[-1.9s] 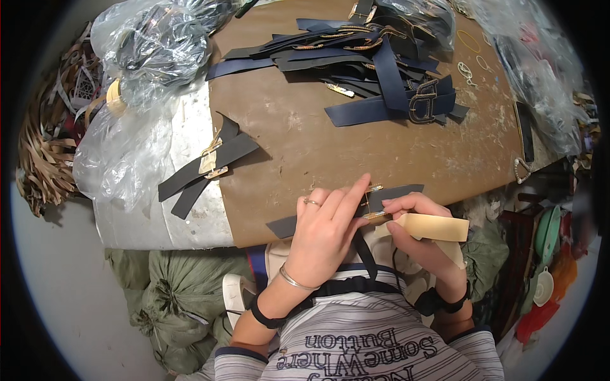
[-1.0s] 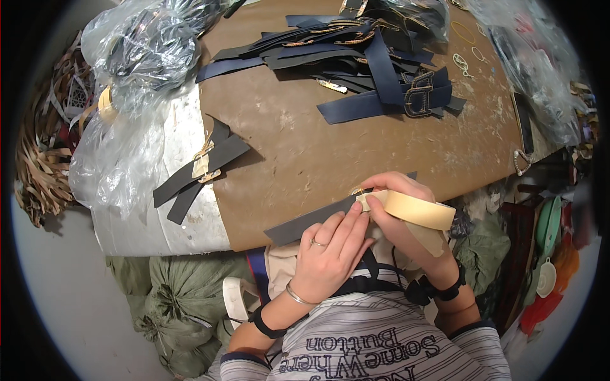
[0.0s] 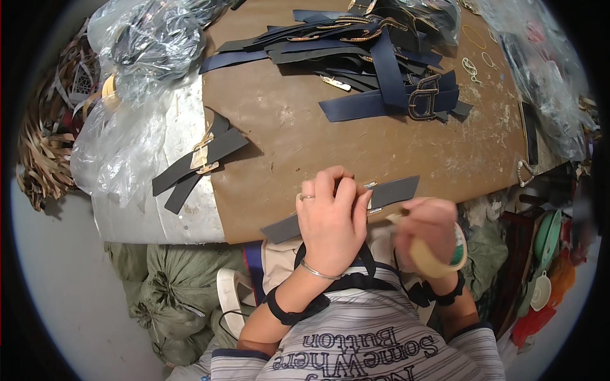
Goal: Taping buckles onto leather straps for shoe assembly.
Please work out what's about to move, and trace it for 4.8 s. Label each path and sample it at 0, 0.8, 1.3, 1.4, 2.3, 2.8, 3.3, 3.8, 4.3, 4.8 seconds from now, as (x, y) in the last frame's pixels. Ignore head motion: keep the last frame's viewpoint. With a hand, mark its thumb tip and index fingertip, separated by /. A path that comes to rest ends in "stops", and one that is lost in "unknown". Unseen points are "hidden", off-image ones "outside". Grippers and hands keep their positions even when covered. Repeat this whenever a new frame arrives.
masking tape roll: (438, 251) (457, 215) (450, 210) (448, 210) (465, 225) (474, 231) (465, 233) (425, 227) (434, 221) (431, 261)
dark strap with gold buckle: (372, 197) (189, 128) (197, 153) stops
dark strap with taped gold buckle: (200, 160) (182, 152) (172, 147) (170, 153) (163, 146) stops
navy and gray strap with gold buckle: hidden hidden hidden hidden hidden (326, 190) (371, 205) (347, 213) (351, 210) (381, 207)
navy and gray strap with gold buckle: (390, 103) (390, 103) (390, 103) (390, 103) (397, 100) (371, 171) (353, 175) stops
left hand: (365, 197)/(356, 190) (200, 136)/(191, 126) (190, 164)/(175, 143) (200, 169)/(183, 147) (364, 114)/(357, 96) (327, 207)/(327, 184) (358, 224)/(367, 193) (364, 247)/(369, 222) (366, 231)/(379, 207) (372, 205)/(369, 206)
right hand: (397, 219)/(402, 220) (431, 209)/(437, 169) (422, 206)/(425, 183) (418, 207)/(421, 185) (434, 215)/(436, 197) (446, 223)/(446, 207) (431, 227)/(428, 206) (383, 209)/(380, 191) (391, 206)/(397, 200) (396, 227)/(399, 225)

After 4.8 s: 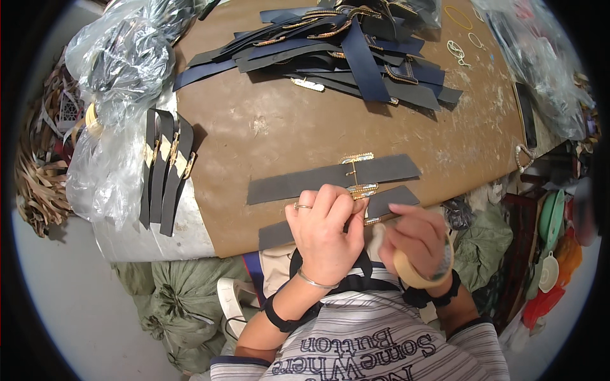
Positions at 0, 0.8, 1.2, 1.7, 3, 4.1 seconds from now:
masking tape roll: (424, 263) (417, 178) (420, 186) (415, 194) (464, 211) (459, 233)
navy and gray strap with gold buckle: (334, 177) (327, 181) (331, 182) (357, 173) (190, 134) hidden
left hand: (359, 207)/(355, 209) (345, 217)/(349, 195) (353, 210)/(360, 171) (353, 167)/(348, 168) (208, 137)/(181, 108) (338, 153)/(339, 128)
right hand: (385, 229)/(387, 228) (364, 176)/(362, 127) (375, 173)/(381, 165) (369, 177)/(372, 173) (431, 185)/(436, 184) (427, 225)/(425, 196)

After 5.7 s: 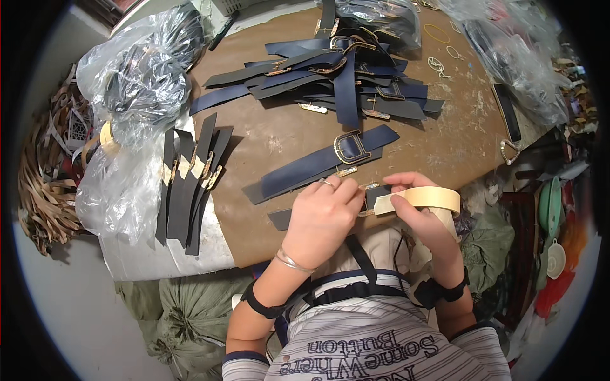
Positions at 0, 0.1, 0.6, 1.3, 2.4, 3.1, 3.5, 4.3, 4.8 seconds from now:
masking tape roll: (429, 199) (431, 198) (432, 195) (417, 206) (417, 224) (465, 205) (447, 203) (462, 209) (437, 184)
navy and gray strap with gold buckle: (367, 199) (368, 199) (361, 201) (337, 209) (374, 200) (333, 218) (197, 197) stops
navy and gray strap with gold buckle: (326, 160) (326, 160) (326, 160) (326, 160) (326, 160) (326, 160) (326, 160) (342, 204) (358, 197)
left hand: (354, 205)/(362, 192) (354, 205)/(361, 193) (353, 209)/(364, 199) (355, 236)/(361, 217) (369, 197)/(363, 196) (325, 220)/(311, 193) (298, 159)/(285, 134) (342, 229)/(352, 212) (350, 209)/(357, 199)
right hand: (398, 200)/(390, 183) (396, 199)/(388, 183) (397, 194)/(392, 180) (377, 197)/(372, 185) (378, 206)/(381, 196) (447, 201)/(440, 168) (420, 211)/(412, 175) (417, 208)/(415, 190) (391, 189)/(388, 174)

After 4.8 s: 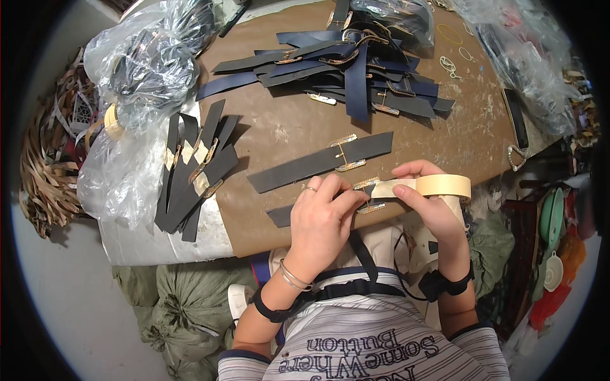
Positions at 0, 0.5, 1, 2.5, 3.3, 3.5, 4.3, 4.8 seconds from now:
masking tape roll: (443, 187) (425, 193) (426, 204) (401, 141) (402, 154) (408, 174) (460, 200) (442, 213)
navy and gray strap with gold buckle: (362, 194) (335, 205) (335, 207) (202, 179) (202, 179) (202, 179) hidden hidden
navy and gray strap with gold buckle: (321, 161) (321, 161) (321, 161) (318, 166) (347, 158) (355, 154) (207, 162) hidden
left hand: (353, 207)/(361, 197) (355, 230)/(363, 212) (362, 226)/(369, 199) (345, 194)/(339, 177) (348, 150)/(342, 146) (351, 146)/(343, 146) (210, 167)/(192, 155) (282, 78)/(283, 45)
right hand: (397, 189)/(393, 174) (377, 200)/(374, 186) (384, 194)/(388, 188) (352, 151)/(343, 129) (364, 151)/(368, 146) (366, 161)/(364, 156) (430, 178)/(427, 174) (411, 199)/(410, 180)

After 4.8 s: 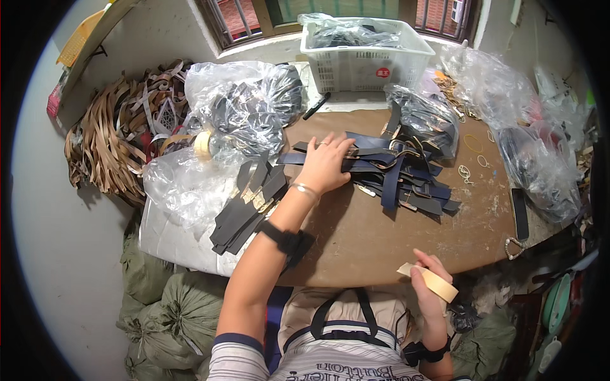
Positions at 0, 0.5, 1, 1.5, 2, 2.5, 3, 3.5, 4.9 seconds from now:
masking tape roll: (437, 284) (440, 288) (446, 296) (403, 263) (405, 263) (403, 274) (446, 283) (441, 284) (418, 289)
navy and gray strap with gold buckle: (343, 150) (362, 207) (352, 261) (340, 268) (341, 269) (366, 266) (356, 269) hidden (268, 205)
navy and gray strap with gold buckle: (300, 159) (308, 235) (325, 233) stops
bunch of navy buckled straps: (367, 167) (385, 208) (376, 217) stops
left hand: (343, 167)/(349, 142) (358, 232)/(360, 203) (338, 272)/(352, 259) (350, 291)/(351, 282) (356, 288)/(362, 270) (364, 262)/(360, 263) (365, 275)/(355, 259) (315, 198)/(310, 179) (359, 277)/(366, 264)
right hand: (415, 271)/(416, 257) (414, 279)/(413, 271) (420, 291)/(419, 286) (364, 263)/(362, 257) (375, 262)/(381, 256) (372, 267)/(375, 264) (421, 269)/(423, 266) (419, 276)/(425, 252) (387, 272)/(384, 262)

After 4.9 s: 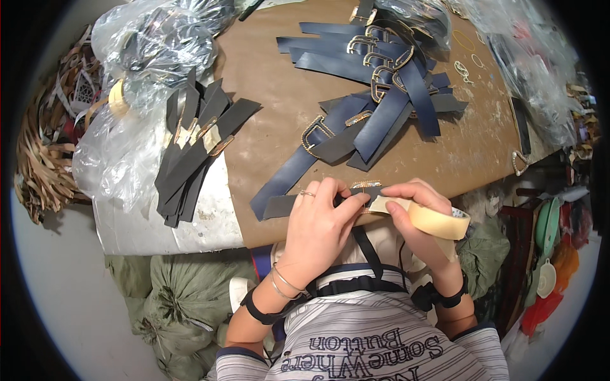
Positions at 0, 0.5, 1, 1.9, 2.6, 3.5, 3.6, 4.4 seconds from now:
masking tape roll: (439, 222) (423, 206) (428, 211) (434, 249) (439, 222) (386, 204) (389, 204) (367, 211)
navy and gray strap with gold buckle: (296, 166) (296, 166) (296, 166) (296, 166) (296, 166) (282, 212) (284, 211) (297, 204)
left hand: (356, 212)/(363, 193) (338, 222)/(340, 216) (355, 237)/(366, 205) (368, 198)/(354, 190) (293, 156)/(282, 133) (297, 232)/(298, 212) (300, 228)/(299, 206) (296, 213)/(301, 196)
right hand: (394, 202)/(388, 188) (376, 199)/(369, 187) (387, 199)/(392, 193) (394, 226)/(400, 221) (406, 215)/(400, 186) (335, 205)/(329, 197) (337, 205)/(332, 197) (313, 219)/(306, 187)

